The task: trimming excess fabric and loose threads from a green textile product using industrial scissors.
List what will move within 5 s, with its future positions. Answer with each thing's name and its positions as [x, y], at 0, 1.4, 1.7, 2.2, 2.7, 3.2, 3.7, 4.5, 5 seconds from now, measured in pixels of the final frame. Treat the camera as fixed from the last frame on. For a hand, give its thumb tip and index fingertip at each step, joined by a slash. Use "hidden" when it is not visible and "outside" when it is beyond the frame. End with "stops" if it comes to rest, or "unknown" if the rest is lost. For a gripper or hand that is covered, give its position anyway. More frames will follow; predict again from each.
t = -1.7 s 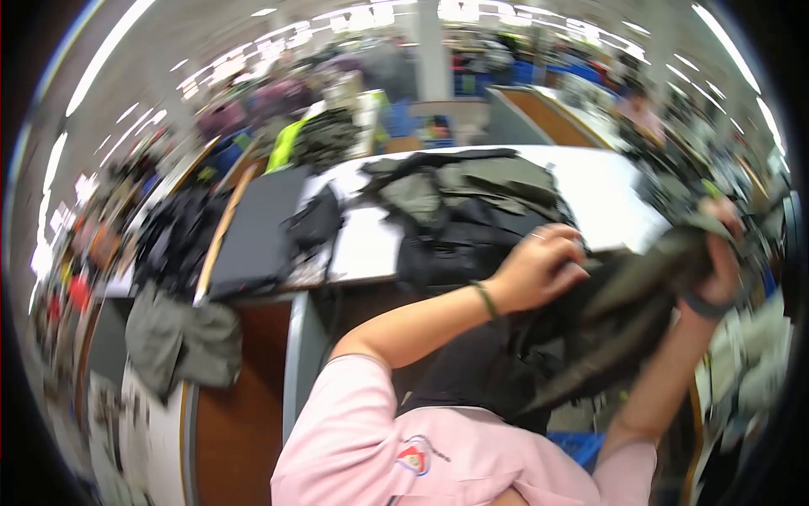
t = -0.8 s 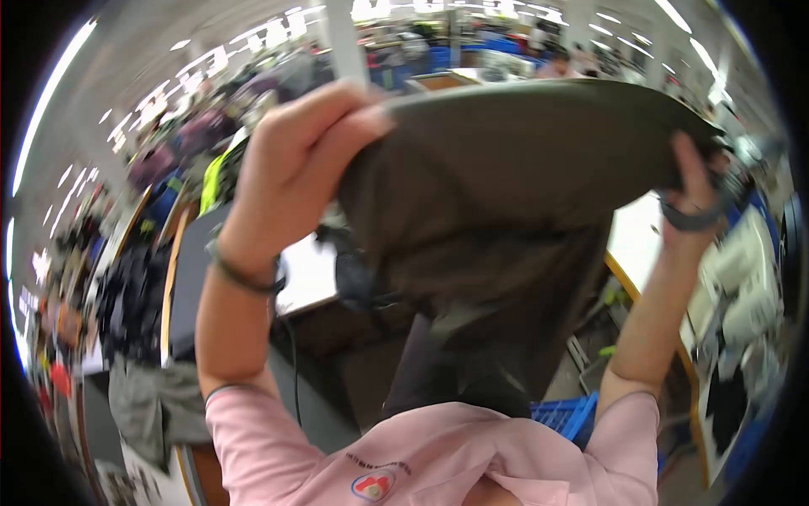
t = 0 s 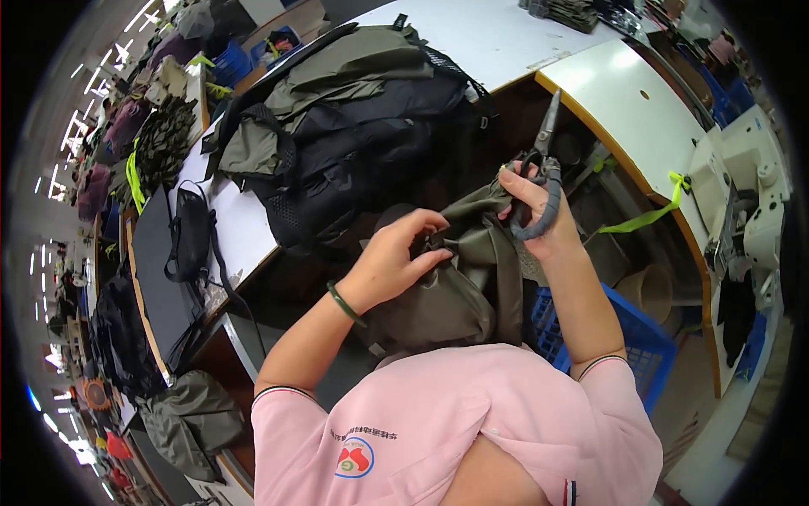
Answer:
large scissors with wrapped handles: [540, 162] [502, 147] [523, 152] [489, 171] [472, 201] [521, 204] [530, 220] [539, 236] [513, 219]
olive green fabric bag panel: [449, 278] [365, 217] [405, 234] [428, 264] [419, 277] [432, 272] [436, 279] [451, 269] [460, 262]
left hand: [448, 257]/[443, 226] [323, 163]/[319, 157] [397, 200]/[396, 196] [426, 271]/[423, 250] [427, 274]/[449, 240] [410, 282]/[449, 237] [423, 295]/[463, 247] unknown
right hand: [505, 174]/[512, 169] [437, 181]/[457, 156] [466, 190]/[483, 138] [461, 218]/[473, 208] [461, 237]/[466, 216] [541, 194]/[548, 169] [560, 211]/[563, 183] [565, 230]/[567, 205] [517, 254]/[511, 211]

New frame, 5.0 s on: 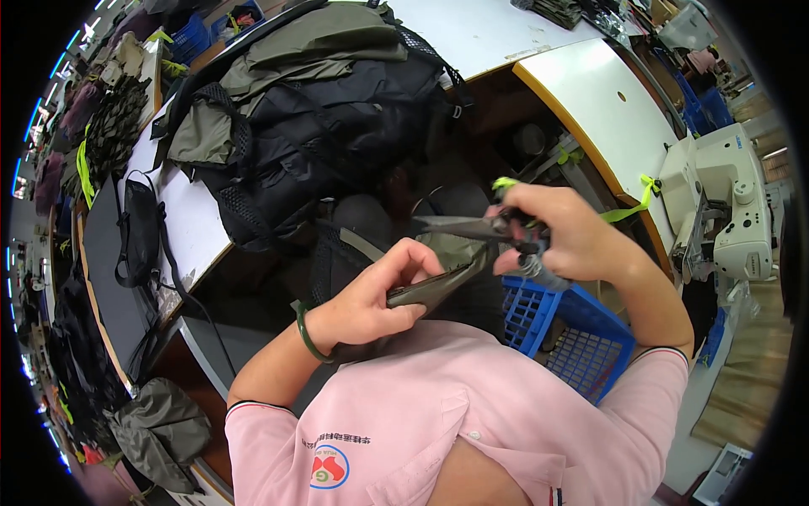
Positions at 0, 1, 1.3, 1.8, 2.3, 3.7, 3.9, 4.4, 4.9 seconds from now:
large scissors with wrapped handles: [503, 229] [524, 260] [529, 259] [472, 282] [510, 219] [503, 280] stops
olive green fabric bag panel: [442, 272] [410, 253] [411, 254] [438, 264] [438, 268] [446, 273] stops
left hand: [419, 314]/[442, 289] [410, 302]/[429, 299] [411, 304]/[430, 301] [430, 303]/[426, 283] [417, 298]/[408, 279] [441, 317]/[436, 306] [440, 317]/[436, 306] [440, 321]/[434, 309] [443, 324]/[437, 311]
right hand: [504, 266]/[501, 221] [553, 259]/[559, 236] [555, 255]/[564, 237] [481, 277]/[477, 249] [495, 271]/[503, 247] [532, 302]/[542, 260] [526, 310]/[542, 266] [531, 300]/[547, 265] [529, 303]/[543, 267]

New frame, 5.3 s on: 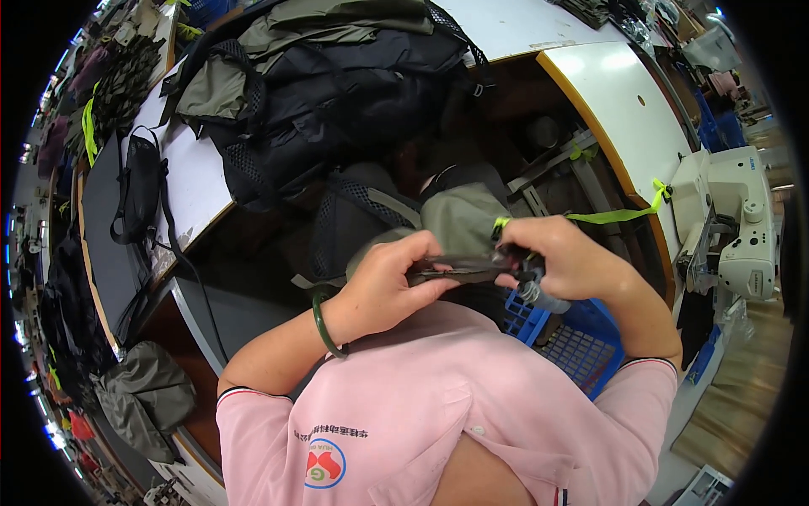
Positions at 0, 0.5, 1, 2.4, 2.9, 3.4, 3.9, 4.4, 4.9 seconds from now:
large scissors with wrapped handles: [496, 263] [526, 264] [515, 262] [531, 239] [509, 258] [499, 253] [516, 236] [477, 209] [516, 251]
olive green fabric bag panel: [453, 228] [444, 230] [444, 233] [430, 228] [429, 234] [422, 231] [421, 230] [432, 270] [450, 250]
left hand: [447, 288]/[436, 276] [417, 285]/[418, 290] [423, 285]/[418, 285] [386, 271]/[393, 272] [394, 276]/[396, 283] [400, 276]/[398, 283] [401, 271]/[397, 277] [425, 297]/[436, 270] [418, 293]/[441, 264]
right hand: [511, 283]/[513, 256] [541, 270]/[547, 247] [550, 237]/[556, 235] [520, 257]/[531, 240] [526, 264]/[536, 235] [530, 248]/[537, 226] [533, 252]/[538, 221] [465, 266]/[467, 244] [549, 255]/[553, 235]

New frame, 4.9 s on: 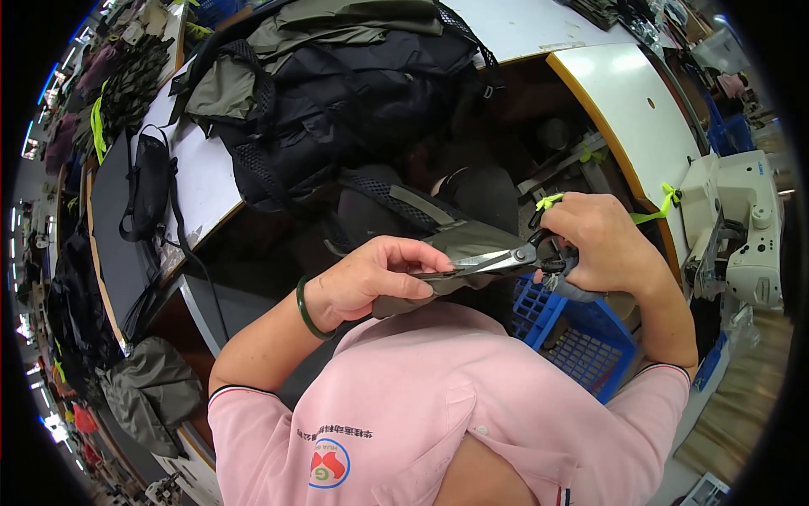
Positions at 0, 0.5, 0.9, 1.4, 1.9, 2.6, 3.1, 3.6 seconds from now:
large scissors with wrapped handles: [523, 254] [523, 257] [512, 223] [523, 199] [524, 244] [511, 248] [525, 243] [516, 247]
olive green fabric bag panel: [458, 253] [463, 252] [453, 245] [452, 241] [445, 226] [453, 232] [448, 219] [453, 225]
left hand: [425, 296]/[449, 267] [430, 302]/[451, 274] [443, 280]/[445, 254] [433, 264]/[428, 243] [421, 270]/[419, 274] [442, 274]/[448, 256] [419, 275]/[422, 273] [421, 281]/[425, 278]
right hand: [556, 259]/[561, 239] [551, 265]/[563, 245] [484, 257]/[493, 235] [504, 246]/[514, 229] [541, 246]/[551, 215] [524, 262]/[545, 224] [536, 266]/[558, 229] [547, 249]/[553, 222]

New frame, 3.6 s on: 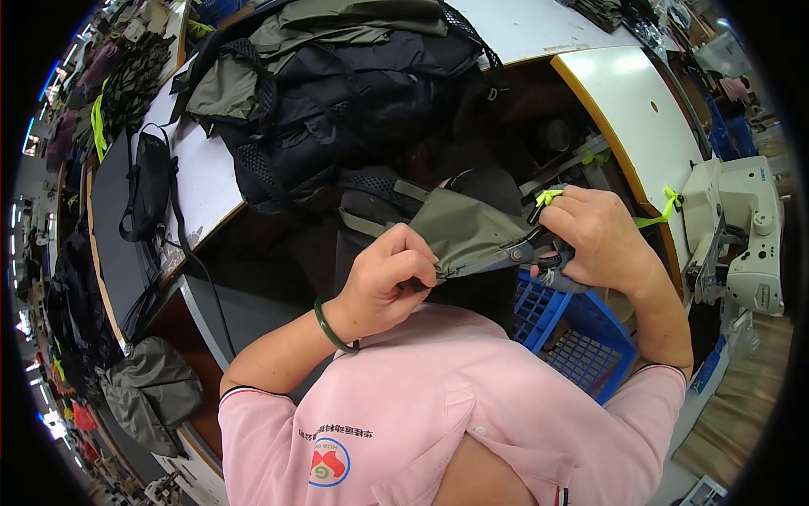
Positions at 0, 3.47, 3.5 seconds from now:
large scissors with wrapped handles: [520, 253] [528, 188] [530, 191]
olive green fabric bag panel: [458, 230] [408, 227] [410, 228]
left hand: [424, 286]/[429, 284] [478, 342]/[492, 322] [478, 337]/[491, 317]
right hand: [551, 255]/[557, 229] [491, 201]/[502, 192] [495, 204]/[506, 196]

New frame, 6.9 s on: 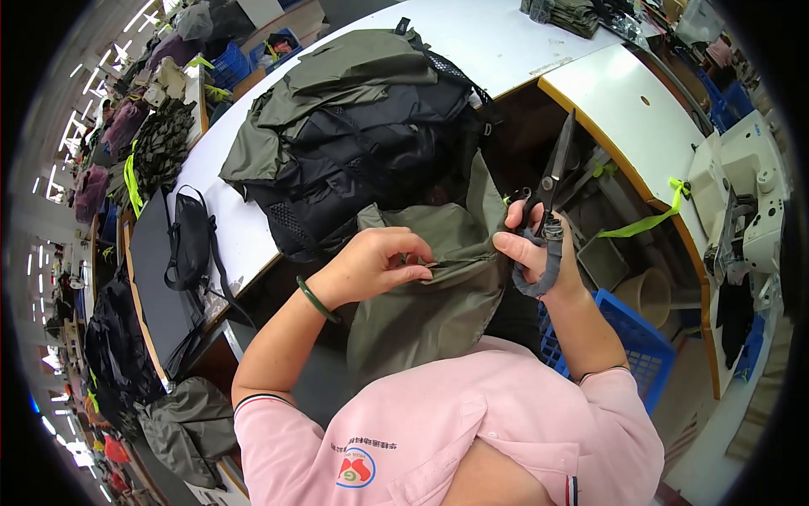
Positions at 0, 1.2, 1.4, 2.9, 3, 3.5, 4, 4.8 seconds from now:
large scissors with wrapped handles: [546, 192] [505, 229] [506, 215] [536, 256] [534, 256] [545, 249] [513, 276] [510, 283]
olive green fabric bag panel: [427, 285] [415, 298] [414, 300] [421, 304] [421, 304] [424, 307] [430, 319] [431, 321]
left hand: [426, 275]/[427, 263] [421, 242]/[418, 240] [431, 269]/[421, 254] [424, 274]/[408, 258] [426, 274]/[410, 259] [428, 282]/[413, 266] [450, 304]/[438, 285] [449, 307]/[438, 290]
right hand: [497, 241]/[511, 226] [484, 252]/[496, 225] [481, 258]/[489, 237] [547, 274]/[567, 241] [549, 271]/[564, 242] [554, 271]/[575, 243] [528, 308]/[547, 269] [524, 313]/[547, 280]

